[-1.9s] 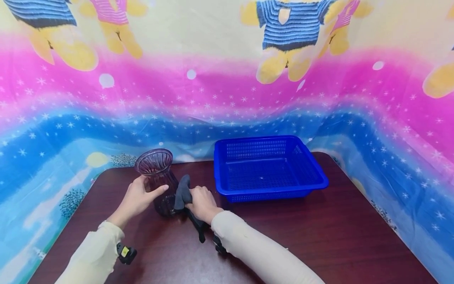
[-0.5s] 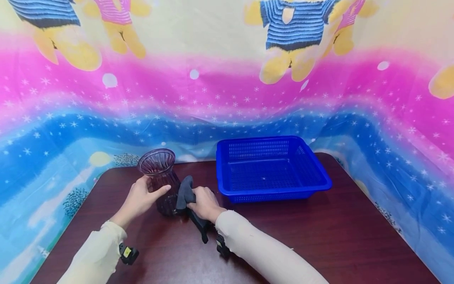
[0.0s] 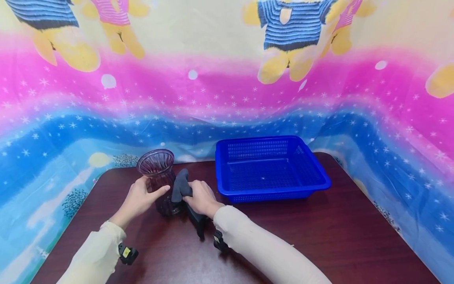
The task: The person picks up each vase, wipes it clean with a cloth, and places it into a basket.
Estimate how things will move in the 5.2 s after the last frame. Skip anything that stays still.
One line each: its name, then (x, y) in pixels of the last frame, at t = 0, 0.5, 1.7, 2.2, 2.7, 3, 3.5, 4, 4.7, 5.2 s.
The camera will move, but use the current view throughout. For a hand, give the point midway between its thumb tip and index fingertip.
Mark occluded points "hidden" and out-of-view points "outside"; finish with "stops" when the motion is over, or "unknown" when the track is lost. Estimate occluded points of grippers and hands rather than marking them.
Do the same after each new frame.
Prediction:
dark gray cloth: (182, 192) (178, 187) (180, 189) (184, 194) (187, 199) (187, 200) (187, 200) (184, 194) (178, 186) (177, 182)
right hand: (185, 196) (181, 189) (182, 193) (186, 199) (189, 203) (190, 204) (189, 204) (186, 198) (181, 188) (179, 186)

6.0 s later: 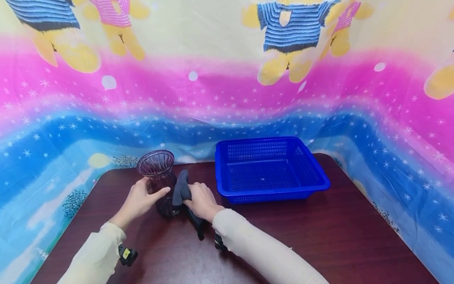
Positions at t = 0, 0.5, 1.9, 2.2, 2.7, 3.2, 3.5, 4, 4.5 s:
dark gray cloth: (182, 193) (185, 197) (185, 199) (183, 196) (179, 188) (176, 183) (177, 183) (179, 188) (184, 195)
right hand: (185, 199) (188, 203) (188, 204) (186, 200) (182, 192) (179, 186) (179, 187) (181, 192) (186, 199)

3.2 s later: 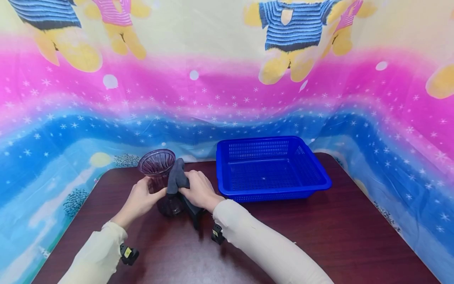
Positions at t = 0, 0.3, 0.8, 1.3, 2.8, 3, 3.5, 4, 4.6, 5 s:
dark gray cloth: (177, 182) (178, 182) (180, 187) (185, 194) (189, 199) stops
right hand: (180, 185) (180, 186) (183, 191) (187, 198) (192, 203) stops

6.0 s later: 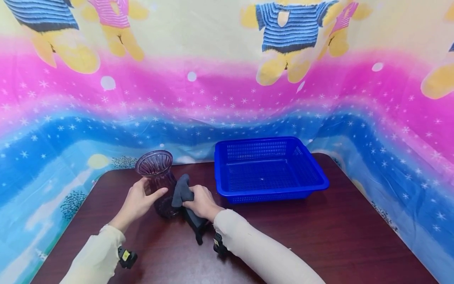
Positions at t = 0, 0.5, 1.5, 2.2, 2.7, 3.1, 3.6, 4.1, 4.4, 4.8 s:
dark gray cloth: (183, 196) (178, 189) (178, 189) (184, 198) (185, 200) (185, 201) (185, 201) (184, 199) (182, 195) (179, 190)
right hand: (184, 200) (179, 190) (178, 191) (185, 201) (188, 204) (188, 206) (187, 205) (185, 203) (183, 199) (180, 194)

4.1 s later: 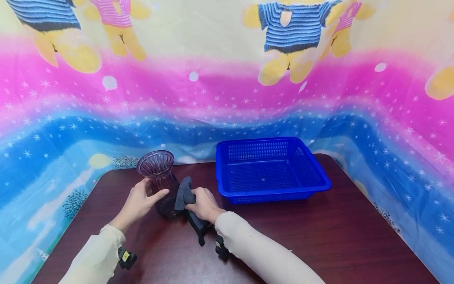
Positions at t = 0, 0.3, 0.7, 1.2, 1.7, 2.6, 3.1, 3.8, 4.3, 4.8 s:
dark gray cloth: (185, 200) (183, 195) (180, 190) (177, 185) (177, 185) (183, 194) (185, 199) (186, 201) (186, 201) (184, 198)
right hand: (186, 203) (184, 200) (181, 194) (177, 188) (178, 186) (184, 196) (187, 201) (190, 205) (189, 205) (186, 201)

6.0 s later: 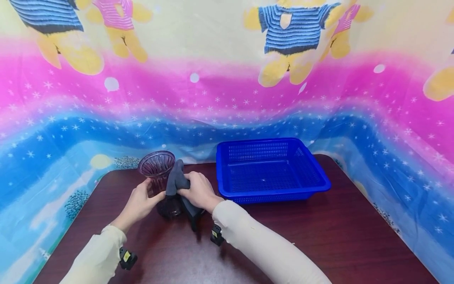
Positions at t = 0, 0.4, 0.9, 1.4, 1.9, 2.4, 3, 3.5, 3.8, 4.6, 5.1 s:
dark gray cloth: (177, 185) (177, 185) (180, 189) (182, 193) (185, 198) (186, 201) (187, 202) (184, 196) (181, 192) (178, 187) (182, 193)
right hand: (178, 188) (179, 188) (181, 192) (183, 197) (186, 201) (189, 205) (190, 206) (186, 201) (183, 196) (180, 189) (183, 197)

